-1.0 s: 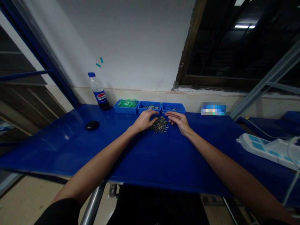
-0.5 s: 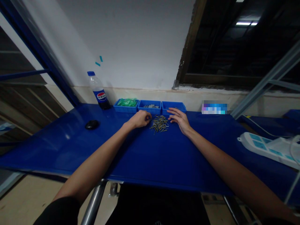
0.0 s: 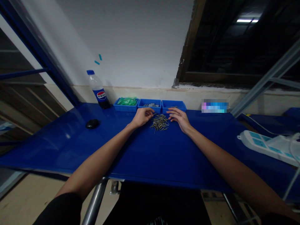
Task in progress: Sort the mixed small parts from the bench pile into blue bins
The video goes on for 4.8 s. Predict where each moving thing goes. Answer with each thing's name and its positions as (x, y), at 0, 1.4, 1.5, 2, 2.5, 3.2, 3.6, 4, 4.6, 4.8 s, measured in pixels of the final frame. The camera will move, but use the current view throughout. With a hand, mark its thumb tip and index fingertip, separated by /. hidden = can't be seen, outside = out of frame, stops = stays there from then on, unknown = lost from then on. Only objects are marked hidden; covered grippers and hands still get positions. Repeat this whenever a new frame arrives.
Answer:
small metal screw: hidden hidden hidden hidden hidden (155, 114) (163, 116) (162, 118) (168, 115) (168, 116)
left hand: (153, 116)/(155, 113) (153, 116)/(155, 114) (152, 116)/(154, 115) (152, 118)/(154, 116) (149, 118)/(154, 118) (155, 115)/(155, 111) (161, 117)/(159, 113) (163, 117)/(160, 114) (154, 118)/(158, 116) (153, 119)/(157, 119)
right hand: (170, 115)/(168, 110) (171, 114)/(170, 108) (170, 114)/(169, 112) (171, 113)/(169, 114) (168, 114)/(167, 116) (167, 115)/(166, 115) (165, 119)/(164, 117) (165, 120)/(164, 118) (167, 114)/(169, 113) (167, 114)/(168, 114)

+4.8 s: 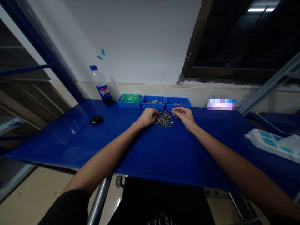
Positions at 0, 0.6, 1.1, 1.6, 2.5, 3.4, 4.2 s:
left hand: (156, 116)/(160, 116) (162, 114)/(164, 112) (161, 115)/(164, 112) (156, 115)/(160, 115) (164, 114)/(165, 111) (160, 114)/(162, 109) (164, 116)/(165, 111)
right hand: (171, 111)/(172, 111) (168, 116)/(167, 112) (172, 111)/(171, 107) (174, 111)/(173, 104) (171, 113)/(170, 110) (171, 113)/(169, 108) (167, 117)/(166, 115)

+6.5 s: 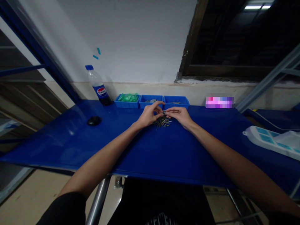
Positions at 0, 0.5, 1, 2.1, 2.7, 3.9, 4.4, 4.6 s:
left hand: (164, 115)/(165, 105) (159, 110)/(160, 109) (160, 114)/(161, 115) (166, 118)/(167, 118) (163, 115)/(161, 116) (156, 116)/(159, 116) (157, 112)/(161, 110) (161, 115)/(164, 109)
right hand: (166, 114)/(165, 112) (172, 109)/(172, 103) (177, 120)/(175, 119) (168, 120)/(166, 106) (167, 118)/(166, 115) (170, 110)/(169, 108) (169, 111)/(168, 109) (166, 115)/(165, 111)

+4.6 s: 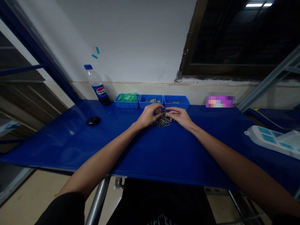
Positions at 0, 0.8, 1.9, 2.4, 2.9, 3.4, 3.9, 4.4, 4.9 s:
small metal screw: hidden hidden hidden hidden hidden (161, 108) (165, 111) (167, 108) hidden
left hand: (161, 114)/(164, 109) (154, 118)/(159, 117) (163, 113)/(162, 112) (152, 115)/(161, 113) (154, 112)/(159, 111) (159, 109)/(161, 107) (164, 113)/(163, 111) (160, 110)/(162, 111) (155, 117)/(159, 117)
right hand: (166, 114)/(165, 110) (171, 110)/(172, 100) (167, 114)/(165, 110) (171, 110)/(171, 99) (172, 110)/(171, 101) (170, 111)/(168, 105) (167, 115)/(165, 112) (171, 110)/(170, 107) (173, 110)/(171, 103)

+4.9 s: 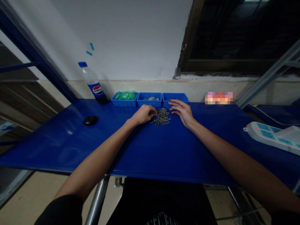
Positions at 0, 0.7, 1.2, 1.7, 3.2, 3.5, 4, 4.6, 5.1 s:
small metal screw: hidden (157, 108) (163, 109) hidden hidden hidden hidden hidden hidden
small metal screw: hidden hidden hidden hidden hidden hidden (159, 109) (167, 104) hidden
left hand: (154, 115)/(158, 115) (156, 106)/(156, 102) (160, 112)/(161, 104) (156, 114)/(160, 111) (155, 115)/(159, 114) (155, 114)/(159, 114) (158, 109)/(158, 105) (156, 112)/(160, 111) (155, 113)/(159, 114)
right hand: (172, 107)/(170, 101) (171, 109)/(168, 104) (168, 112)/(166, 109) (173, 106)/(170, 100) (173, 106)/(170, 103) (173, 107)/(170, 103) (167, 111)/(165, 107) (171, 106)/(170, 104) (174, 106)/(172, 100)

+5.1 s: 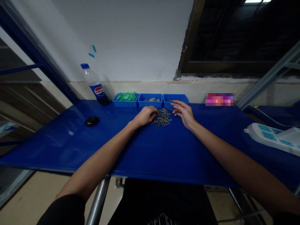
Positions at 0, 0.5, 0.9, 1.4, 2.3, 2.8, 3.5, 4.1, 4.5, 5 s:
small metal screw: hidden (157, 108) (160, 109) (165, 110) hidden hidden hidden hidden hidden hidden
left hand: (156, 114)/(160, 115) (157, 109)/(158, 105) (159, 108)/(158, 106) (160, 110)/(161, 108) (156, 114)/(160, 114) (154, 111)/(160, 109) (159, 107)/(157, 104) (161, 112)/(161, 108) (157, 113)/(161, 112) (155, 114)/(159, 114)
right hand: (174, 107)/(172, 101) (174, 107)/(171, 104) (167, 114)/(164, 109) (169, 111)/(167, 110) (174, 108)/(172, 102) (174, 108)/(172, 102) (167, 115)/(164, 108) (167, 114)/(165, 111) (174, 106)/(173, 101) (174, 107)/(173, 101)

